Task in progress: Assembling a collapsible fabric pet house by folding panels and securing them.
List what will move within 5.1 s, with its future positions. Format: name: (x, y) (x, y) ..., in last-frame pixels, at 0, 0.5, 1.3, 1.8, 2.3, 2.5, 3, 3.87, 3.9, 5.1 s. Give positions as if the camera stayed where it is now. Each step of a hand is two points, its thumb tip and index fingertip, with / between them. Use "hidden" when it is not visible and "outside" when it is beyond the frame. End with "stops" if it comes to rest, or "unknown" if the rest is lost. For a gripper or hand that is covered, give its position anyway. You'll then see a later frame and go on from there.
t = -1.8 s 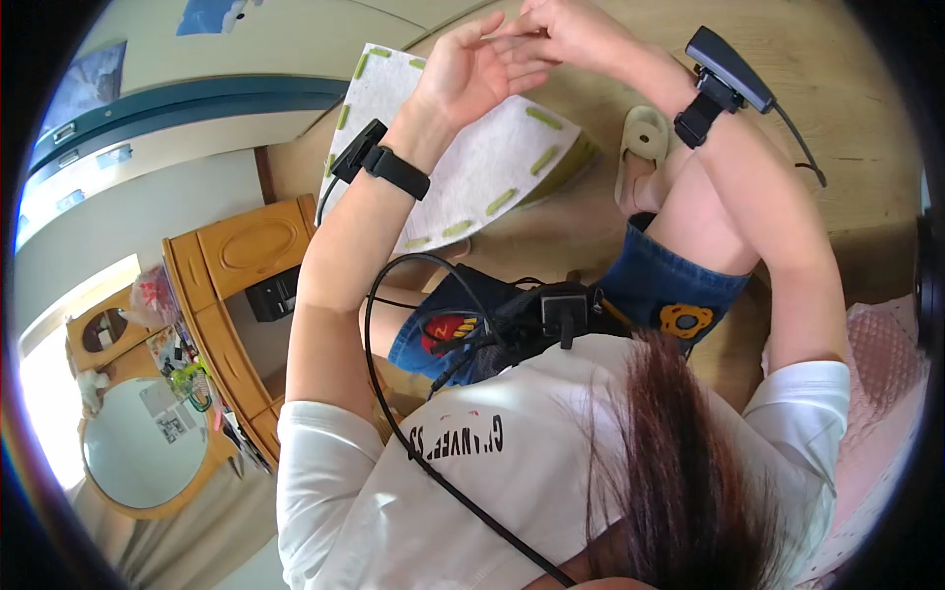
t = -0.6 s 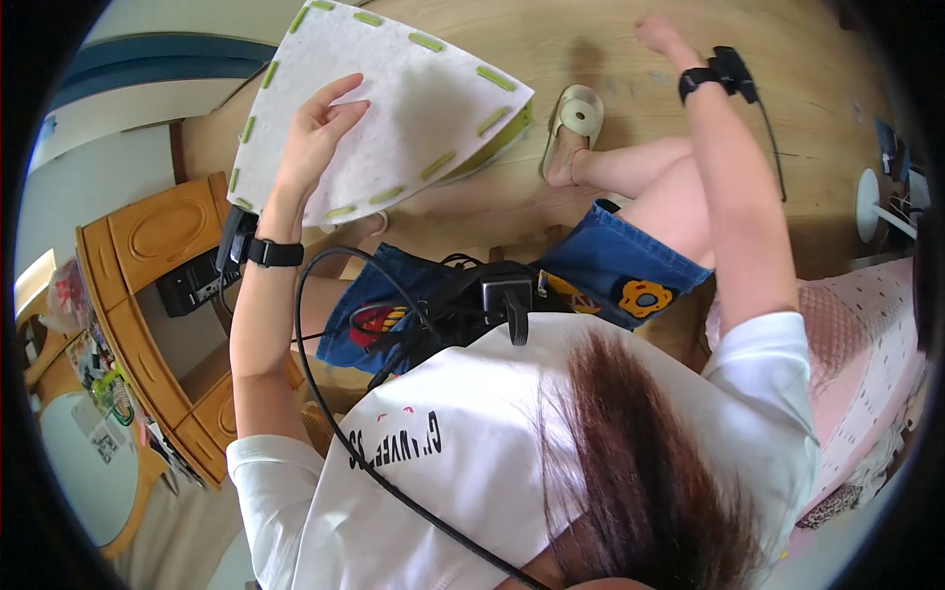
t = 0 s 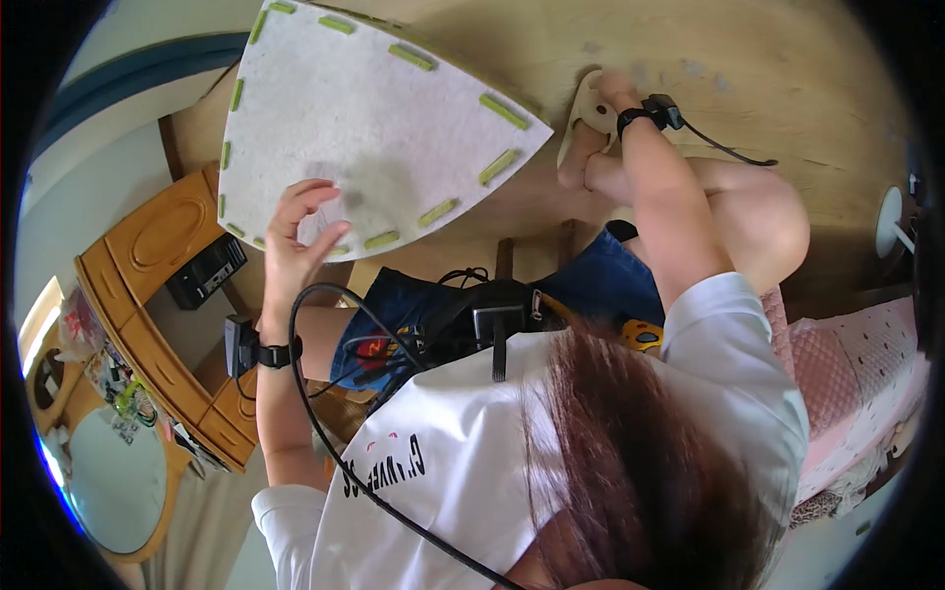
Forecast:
green and white felt pet house: (369, 130) (352, 131) (294, 184) (272, 175) (262, 203) (260, 205) (255, 190) (251, 193) stops
left hand: (347, 228)/(334, 194) (373, 223)/(365, 210) (216, 161)/(197, 156) (171, 225)/(159, 216) (171, 241)/(165, 243) (176, 231)/(170, 233) (126, 256)/(130, 248) (123, 283)/(127, 275) stops
right hand: (590, 78)/(595, 83) (515, 62)/(506, 72) (352, 125)/(353, 110) (279, 199)/(271, 187) (305, 143)/(310, 136) (261, 227)/(261, 213) (330, 195)/(333, 186) (364, 154)/(366, 146) (357, 165)/(360, 155) (379, 131)/(387, 134)

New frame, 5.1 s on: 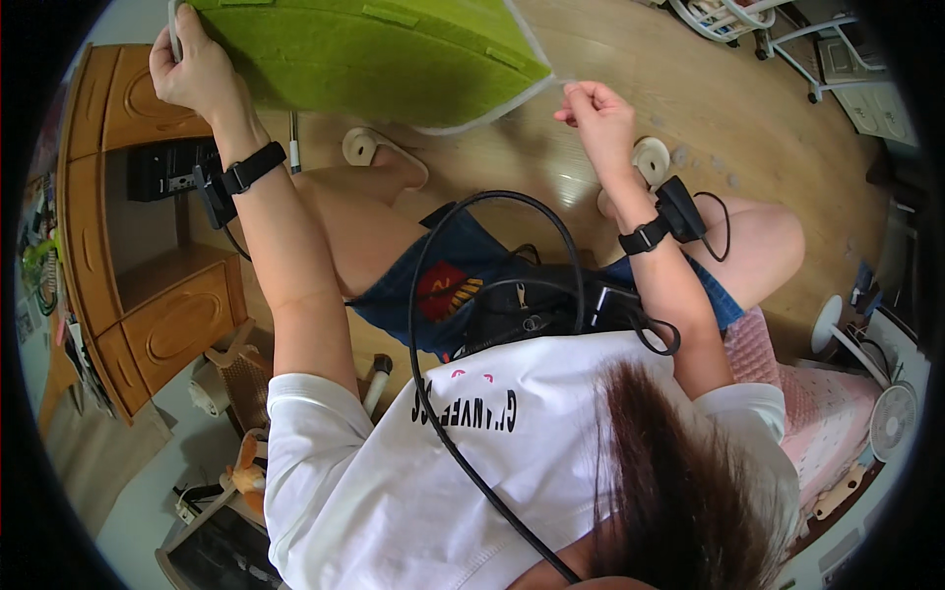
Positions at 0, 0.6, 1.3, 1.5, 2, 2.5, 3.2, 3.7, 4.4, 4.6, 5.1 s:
green and white felt pet house: (369, 56) (352, 58) (340, 73) (339, 75) (344, 76) (353, 77) (350, 79) (346, 58) (354, 89) (355, 89) (364, 93)
left hand: (185, 12)/(187, 16) (159, 61)/(168, 58) (139, 100)/(159, 90) (135, 111)/(158, 95) (137, 113)/(162, 99) (142, 113)/(171, 97) (141, 107)/(168, 94) (134, 111)/(153, 101) (160, 85)/(178, 77) stops
right hand: (569, 85)/(562, 93) (551, 85)/(545, 99) (535, 71)/(533, 85) (502, 75)/(503, 87) (499, 65)/(503, 72) (525, 41)/(530, 48) (616, 37)/(616, 47) (783, 150)/(787, 159) (478, 91)/(479, 62) (469, 79)/(469, 69) (482, 97)/(482, 96)

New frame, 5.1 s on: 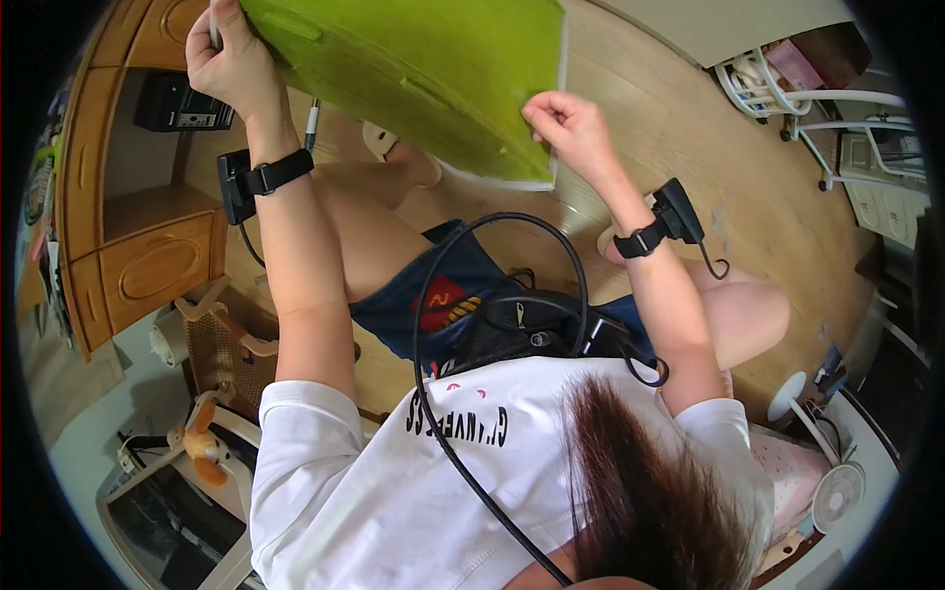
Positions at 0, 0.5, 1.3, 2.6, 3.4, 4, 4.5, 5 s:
green and white felt pet house: (421, 80) (424, 79) (422, 66) (427, 35) (435, 35) (423, 44) (434, 39) (426, 46)
left hand: (222, 6)/(235, 6) outside (256, 26)/(258, 24) (262, 53)/(268, 48) (238, 72)/(255, 61) (203, 57)/(221, 39) (220, 62)/(240, 45) (204, 73)/(228, 50)
right hand: (528, 115)/(527, 114) (534, 120)/(532, 116) (500, 46)/(501, 39) outside outside (640, 91)/(641, 93) (595, 63)/(609, 34) (584, 20)/(583, 23)

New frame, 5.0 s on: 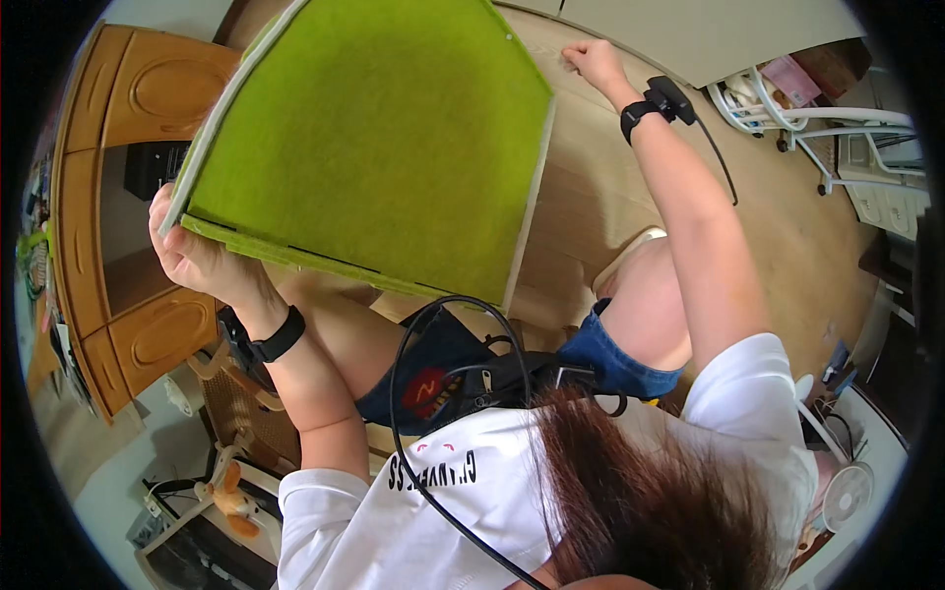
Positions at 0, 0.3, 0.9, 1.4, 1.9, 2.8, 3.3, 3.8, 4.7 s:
green and white felt pet house: (376, 150) (385, 151) (383, 159) (382, 158) (381, 164) (369, 166) (358, 168) (361, 161) (369, 168)
left hand: (162, 240)/(181, 187) (169, 237)/(191, 182) (175, 225)/(197, 169) (163, 227)/(182, 172) (164, 235)/(193, 176) (157, 226)/(172, 171) (142, 220)/(169, 181) (145, 218)/(174, 181) (149, 220)/(177, 168)
right hand: (561, 54)/(560, 57) (511, 40)/(514, 41) (654, 166)/(661, 153) (552, 111)/(556, 113) (554, 107)/(552, 104) (517, 75)/(518, 72) (523, 180)/(522, 188) (525, 152)/(538, 170) (543, 121)/(547, 139)

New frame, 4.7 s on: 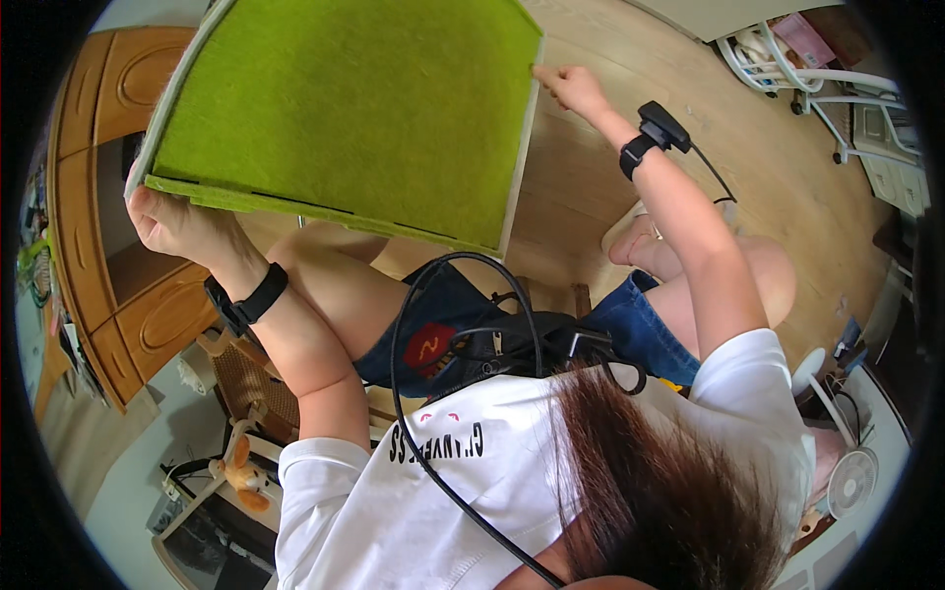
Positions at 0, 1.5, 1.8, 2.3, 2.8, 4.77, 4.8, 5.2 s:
green and white felt pet house: (351, 121) (339, 138) (348, 132) (342, 130) (383, 90) (506, 69) (509, 69) (493, 65)
left hand: (131, 199)/(158, 146) (126, 232)/(155, 170) (130, 223)/(163, 159) (130, 227)/(163, 169) (178, 246)/(200, 171) outside outside outside
right hand: (543, 70)/(548, 89) (562, 52)/(571, 61) (551, 41)/(552, 49) (627, 89)/(644, 77) (521, 8)/outside (681, 111)/(686, 112) (693, 130)/(701, 132) (572, 74)/(591, 62)

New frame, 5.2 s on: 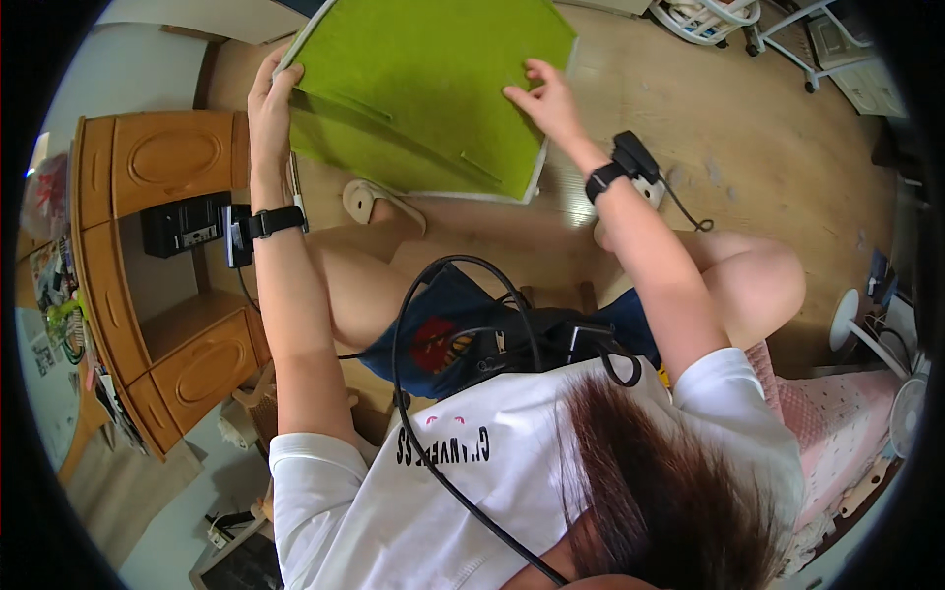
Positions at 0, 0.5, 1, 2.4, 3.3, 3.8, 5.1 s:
green and white felt pet house: (431, 94) (422, 103) (410, 106) (397, 109) (399, 115) (406, 117) (416, 136)
left hand: (296, 67)/(301, 48) (295, 76)/(299, 56) (269, 108)/(271, 84) (243, 144)/(245, 116) (242, 149)/(243, 123) (244, 154)/(245, 127) (259, 138)/(258, 110)
right hand: (514, 84)/(530, 68) (439, 91)/(441, 93) (512, 44)/(515, 46) (580, 35)/(581, 39) (566, 28)/(573, 25) (576, 18)/(573, 17) (577, 74)/(582, 92)

